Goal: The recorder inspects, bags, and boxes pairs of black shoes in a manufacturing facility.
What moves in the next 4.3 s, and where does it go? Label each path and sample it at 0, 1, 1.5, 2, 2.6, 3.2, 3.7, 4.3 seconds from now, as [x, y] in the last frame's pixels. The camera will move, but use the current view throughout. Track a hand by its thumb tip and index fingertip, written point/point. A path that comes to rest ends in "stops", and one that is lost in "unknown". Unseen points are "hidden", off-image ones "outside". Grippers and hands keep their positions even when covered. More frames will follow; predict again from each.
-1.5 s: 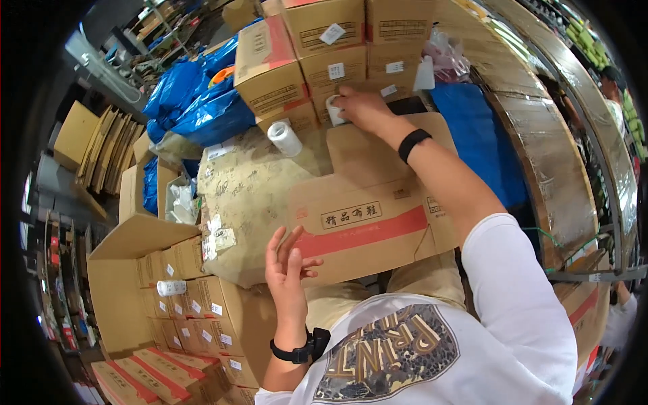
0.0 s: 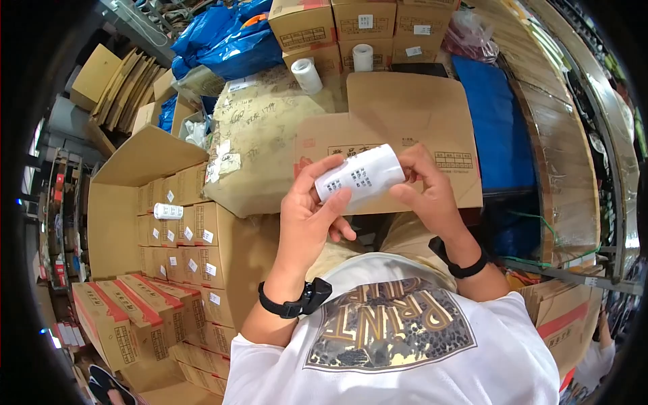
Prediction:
white label roll with loose end: [359, 174] [347, 178] [334, 185] [346, 162] [326, 168] [468, 63] [442, 53] hidden
left hand: [348, 190]/[338, 160] [342, 193]/[339, 172] [283, 174]/[306, 167] [324, 173]/[324, 158] [296, 195]/[297, 177] [347, 180]/[336, 147] [351, 187]/[337, 153] [357, 187]/[344, 152]
right hand: [388, 187]/[389, 169] [370, 181]/[370, 175] [468, 117]/[465, 108] [441, 18]/[421, 22] [337, 171]/[329, 159] [482, 67]/[487, 65] [436, 33]/[437, 27] [440, 45]/[440, 35]

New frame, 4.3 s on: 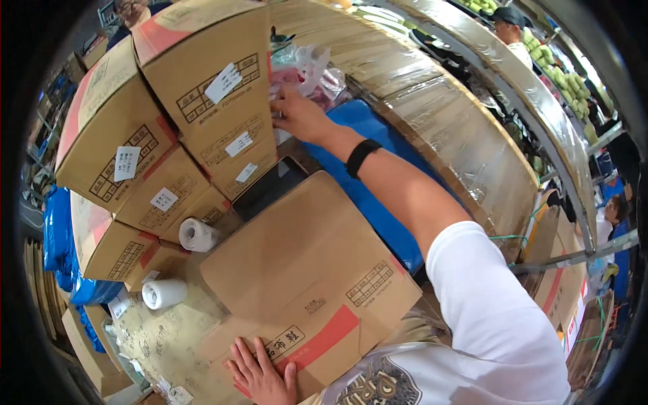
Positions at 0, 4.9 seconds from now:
left hand: [296, 363]/[257, 340] [286, 341]/[249, 320]

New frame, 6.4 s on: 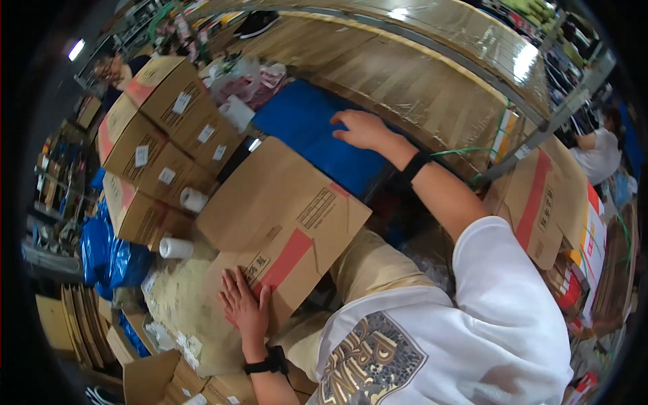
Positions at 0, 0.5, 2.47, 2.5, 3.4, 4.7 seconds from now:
stack of flat shoebox blanks with red stripe: [278, 225] [278, 225] [259, 250] [255, 246] [251, 229] [271, 262]
left hand: [265, 287]/[235, 269] [268, 282]/[237, 266] [231, 332]/[226, 331] [227, 334]/[221, 332] [213, 321]/[200, 315] [235, 336]/[234, 331]
right hand: [336, 136]/[335, 123] [320, 176]/[314, 162] [296, 204]/[296, 176] [295, 201]/[293, 170] [295, 200]/[288, 154] [298, 151]/[306, 117]

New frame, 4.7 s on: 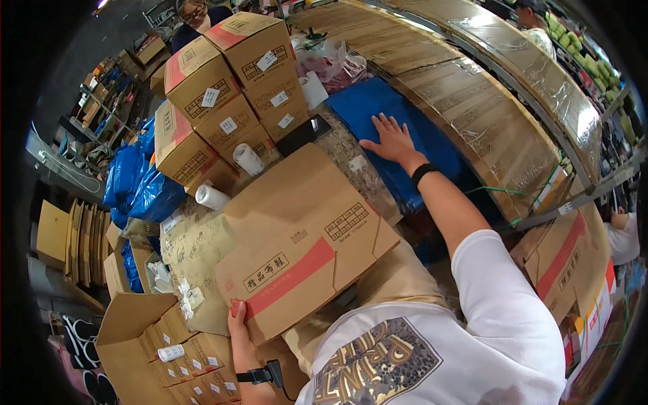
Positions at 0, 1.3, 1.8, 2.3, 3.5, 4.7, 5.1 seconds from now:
stack of flat shoebox blanks with red stripe: [299, 243] [301, 231] [302, 229] [302, 241] [306, 215] [309, 227] [308, 224]
black smartphone: [303, 136] [303, 136] [303, 136] [302, 139] [302, 127] [297, 127] [292, 127]
left hand: [240, 302]/[240, 297] [240, 292]/[241, 289] [245, 289]/[247, 287] [246, 306]/[246, 301] [244, 276]/[245, 274] [253, 291]/[255, 289] [251, 286]/[252, 285]
right hand: [360, 145]/[375, 116] [345, 132]/[346, 112] [334, 166]/[334, 142] [326, 139]/[309, 115] [323, 112]/[322, 102] [317, 110]/[318, 105] [324, 116]/[328, 100]

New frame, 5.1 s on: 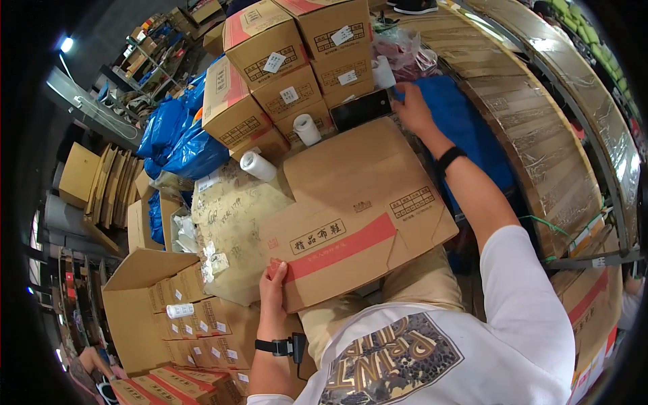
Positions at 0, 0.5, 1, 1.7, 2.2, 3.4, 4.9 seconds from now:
stack of flat shoebox blanks with red stripe: [356, 211] [356, 208] [326, 163] stops
left hand: [283, 262]/[283, 260] [278, 263]/[260, 255] [324, 224]/[325, 201] [106, 271]/[84, 257] [165, 173]/[146, 176] [212, 239]/[193, 204] [188, 131]/[233, 94]
right hand: [393, 103]/[400, 88] [398, 155]/[405, 134] [389, 172]/[387, 156] [404, 201]/[386, 164] [401, 205]/[385, 166] [400, 203]/[383, 164] [277, 107]/[266, 110]

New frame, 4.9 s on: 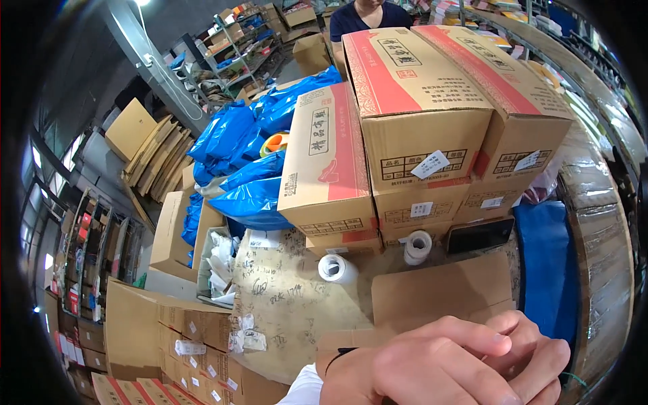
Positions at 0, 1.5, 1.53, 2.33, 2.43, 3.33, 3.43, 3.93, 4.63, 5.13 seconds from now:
left hand: outside [305, 274]/[349, 305] [297, 281]/[355, 321] outside/[392, 381] outside outside outside [281, 379]/[292, 353] outside outside
right hand: outside [494, 311]/[489, 294] [486, 315]/[482, 302] [587, 299]/[559, 303] [607, 326]/[590, 339] outside outside unknown

